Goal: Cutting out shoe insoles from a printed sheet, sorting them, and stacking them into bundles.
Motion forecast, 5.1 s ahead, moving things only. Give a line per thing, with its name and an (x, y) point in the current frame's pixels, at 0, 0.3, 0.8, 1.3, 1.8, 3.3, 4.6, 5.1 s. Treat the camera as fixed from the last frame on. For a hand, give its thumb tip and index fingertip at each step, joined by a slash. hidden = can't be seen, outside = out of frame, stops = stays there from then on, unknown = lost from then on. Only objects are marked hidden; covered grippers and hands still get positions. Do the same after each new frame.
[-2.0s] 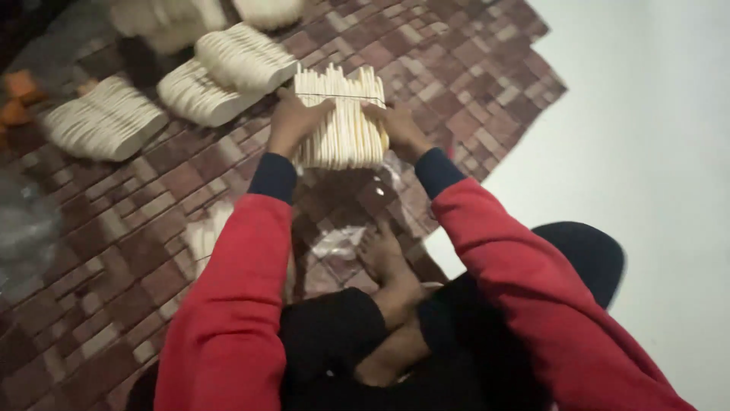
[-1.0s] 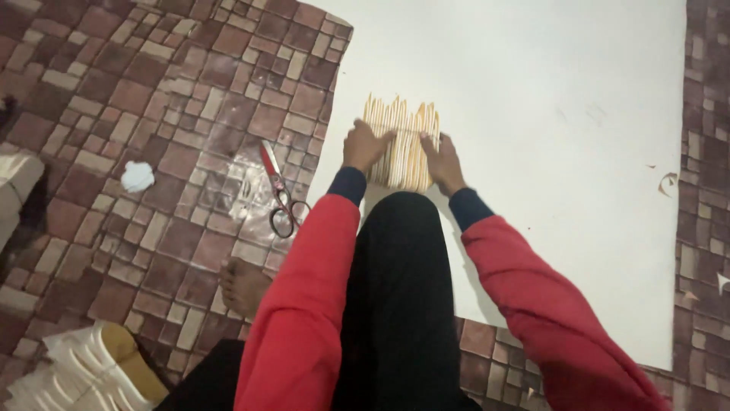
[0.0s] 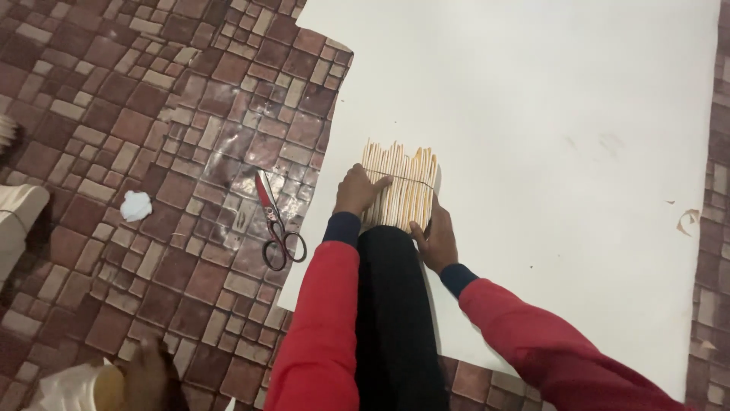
stack of white and yellow insoles: (399, 187) (398, 186) (398, 184) (399, 188) (406, 187) (419, 223) (410, 211) (411, 211)
black rubber band: (400, 178) (398, 174) (398, 169) (400, 173) (404, 179) (426, 225) (382, 289) (485, 255)
left hand: (390, 176)/(363, 175) (390, 175)/(362, 172) (394, 173)/(364, 173) (389, 184)/(359, 167) (394, 189)/(370, 173) (398, 206)/(410, 215) (412, 192)/(397, 192) (408, 193)/(404, 190)
right hand: (409, 222)/(433, 192) (405, 227)/(432, 193) (392, 222)/(424, 183) (393, 226)/(427, 186) (425, 182)/(447, 175) (420, 225)/(465, 212) (365, 306)/(387, 320) (484, 259)/(506, 270)

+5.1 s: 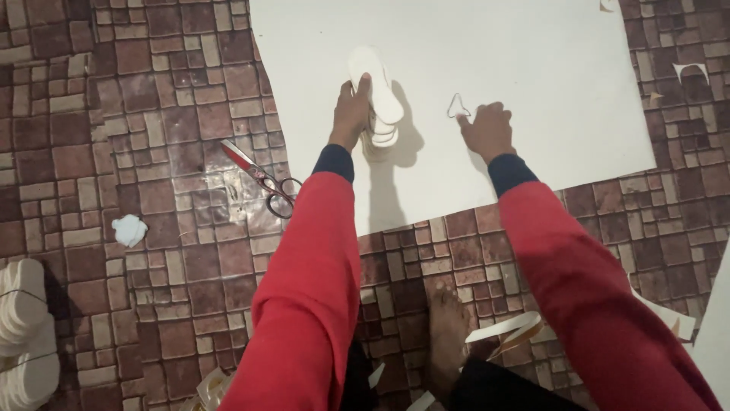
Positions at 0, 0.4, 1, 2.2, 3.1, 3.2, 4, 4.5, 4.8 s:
stack of white and yellow insoles: (376, 96) (368, 96) (370, 103) (372, 109) (381, 110) (367, 112) (367, 112) (375, 112) (373, 99)
small stack of white and yellow insoles: hidden hidden hidden hidden hidden (399, 88) (418, 108) (429, 117) (429, 117)
left hand: (366, 75)/(360, 82) (333, 81)/(343, 86) (356, 96)/(363, 100) (377, 108)/(351, 100) (387, 96)/(366, 88) (401, 93)/(374, 84) (403, 107)/(398, 86) (353, 114)/(365, 122) (369, 95)/(362, 103)
right hand: (459, 114)/(481, 115) (355, 107)/(381, 57) (367, 118)/(387, 54) (462, 149)/(510, 100) (390, 89)/(402, 80) (403, 86)/(414, 75) (427, 113)/(426, 83) (360, 123)/(390, 94) (390, 112)/(371, 105)

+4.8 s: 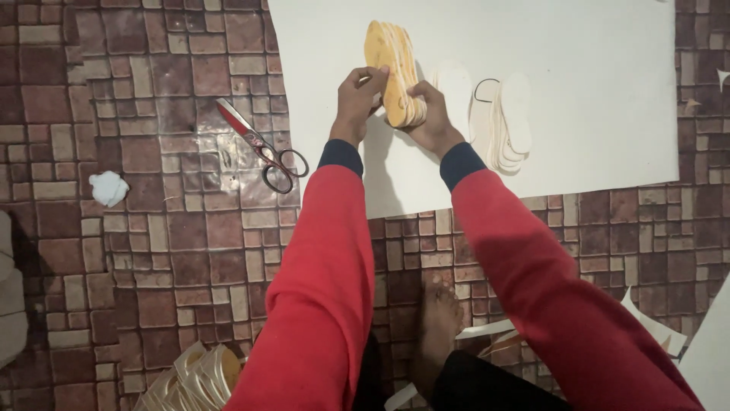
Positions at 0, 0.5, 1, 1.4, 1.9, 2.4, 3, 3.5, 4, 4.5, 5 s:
stack of white and yellow insoles: (394, 74) (388, 74) (380, 72) (378, 70) (378, 73) (374, 70) (374, 72) (360, 72) (288, 96) (267, 118) (265, 122)
small stack of white and yellow insoles: (454, 97) (454, 97) (454, 97) (454, 97) (454, 97) (454, 97) (454, 97) (454, 97) (453, 111) (452, 108) (430, 110)
left hand: (387, 68)/(379, 78) (376, 77)/(368, 67) (382, 68)/(363, 65) (389, 67)/(348, 65) (387, 71)/(359, 66) (383, 67)/(354, 61) (371, 71)/(345, 60) (372, 54)/(343, 53) (299, 85)/(254, 88) (253, 104)/(220, 86) (340, 80)/(335, 72)
right hand: (409, 91)/(388, 80) (401, 83)/(387, 72) (385, 89)/(383, 63) (386, 89)/(403, 64) (384, 92)/(393, 62) (383, 82)/(385, 61) (398, 67)/(381, 64) (368, 84)/(379, 53) (426, 114)/(469, 69) (436, 125)/(476, 71) (411, 122)/(447, 53)

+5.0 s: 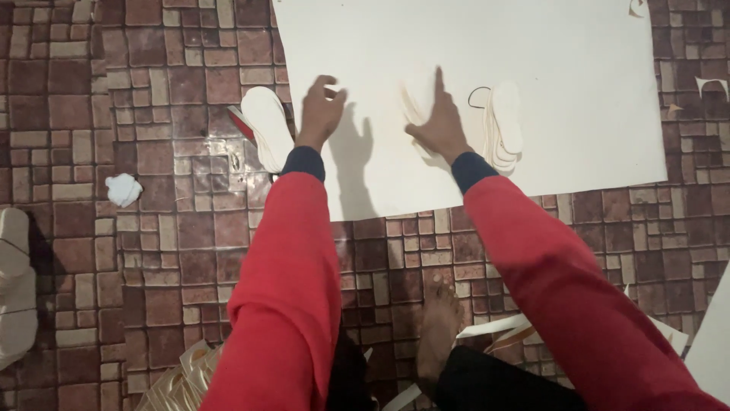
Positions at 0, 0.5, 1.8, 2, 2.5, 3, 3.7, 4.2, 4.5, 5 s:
small stack of white and yellow insoles: (425, 114) (382, 75) (385, 73) (394, 78) (435, 89) (425, 105) (426, 102) (444, 107) stops
single insole with yellow printed backing: hidden hidden hidden (362, 87) (414, 100) (395, 102) (364, 105) (374, 135) (361, 157) (361, 166)
left hand: (343, 91)/(338, 84) (363, 68)/(371, 58) (369, 64)/(354, 51) (353, 84)/(362, 75) (415, 103)/(408, 93) (402, 75)/(414, 80) (363, 90)/(366, 81) (374, 148)/(375, 123) (344, 134)/(326, 114) (296, 158)/(253, 116)
right hand: (409, 128)/(440, 65) (375, 101)/(408, 37) (382, 82)/(370, 70) (390, 81)/(382, 83) (425, 90)/(450, 67) (416, 105)/(420, 83) (421, 121)/(437, 73) (378, 116)/(384, 100) (382, 138)/(383, 122) (380, 145)/(381, 127)

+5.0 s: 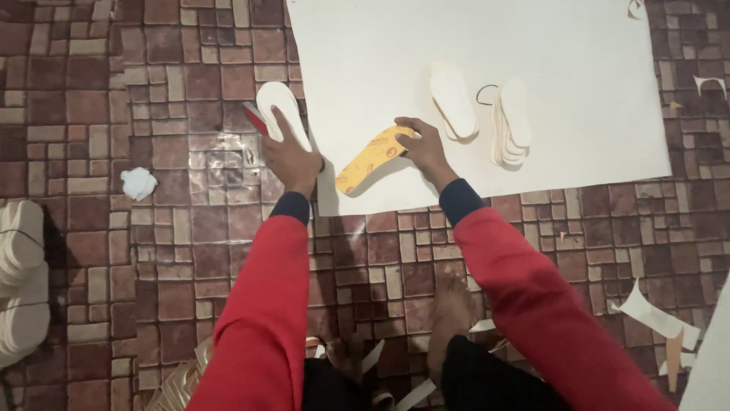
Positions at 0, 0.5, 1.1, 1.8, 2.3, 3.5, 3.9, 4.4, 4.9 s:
stack of white and yellow insoles: (283, 122) (198, 163) stops
single insole with yellow printed backing: (374, 158) (363, 160) (369, 172) (365, 195) stops
red scissors: (265, 129) (265, 129) (234, 156) stops
left hand: (310, 150)/(271, 108) (255, 183)/(200, 162) (287, 195)/(268, 165) (326, 205)/(319, 193) (326, 207)/(321, 197) (323, 207)/(321, 200) (324, 207)/(321, 200) (326, 195)/(319, 187) (370, 132)/(366, 131)
right hand: (393, 136)/(394, 119) (388, 152)/(388, 134) (395, 169)/(396, 151) (399, 213)/(394, 193) (399, 210)/(398, 194) (403, 209)/(398, 195) (404, 209)/(398, 195) (415, 177)/(411, 163) (430, 120)/(462, 80)

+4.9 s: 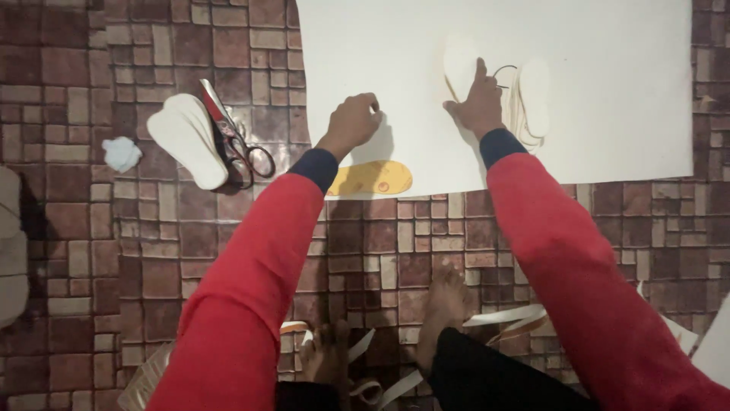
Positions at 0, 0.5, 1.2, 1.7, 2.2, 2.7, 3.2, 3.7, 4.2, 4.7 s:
stack of white and yellow insoles: (532, 102) (532, 102) (532, 102) (532, 102) (532, 102) (532, 102) (536, 105) (529, 110) (512, 95) (505, 92)
small stack of white and yellow insoles: (462, 78) (489, 62) (491, 70) (491, 70) (491, 70) (491, 70) (491, 70) (491, 70) hidden hidden
single insole with yellow printed backing: hidden (461, 78) (462, 76) (403, 98) (427, 92) (434, 90) stops
left hand: (380, 113)/(376, 111) (368, 92)/(367, 91) (372, 110)/(372, 109) (362, 81)/(355, 59) (357, 100)/(362, 99) (379, 102)/(383, 101) (394, 104)/(398, 103) (452, 104)/(456, 103) (523, 78)/(493, 56) (478, 80)/(486, 55)
right hand: (445, 103)/(483, 59) (477, 76)/(504, 38) (454, 100)/(476, 93) (422, 103)/(410, 101) (424, 112)/(441, 117) (469, 97)/(502, 62) (512, 113)/(565, 65) (512, 129)/(563, 74) (507, 107)/(529, 61) (527, 92)/(513, 73)

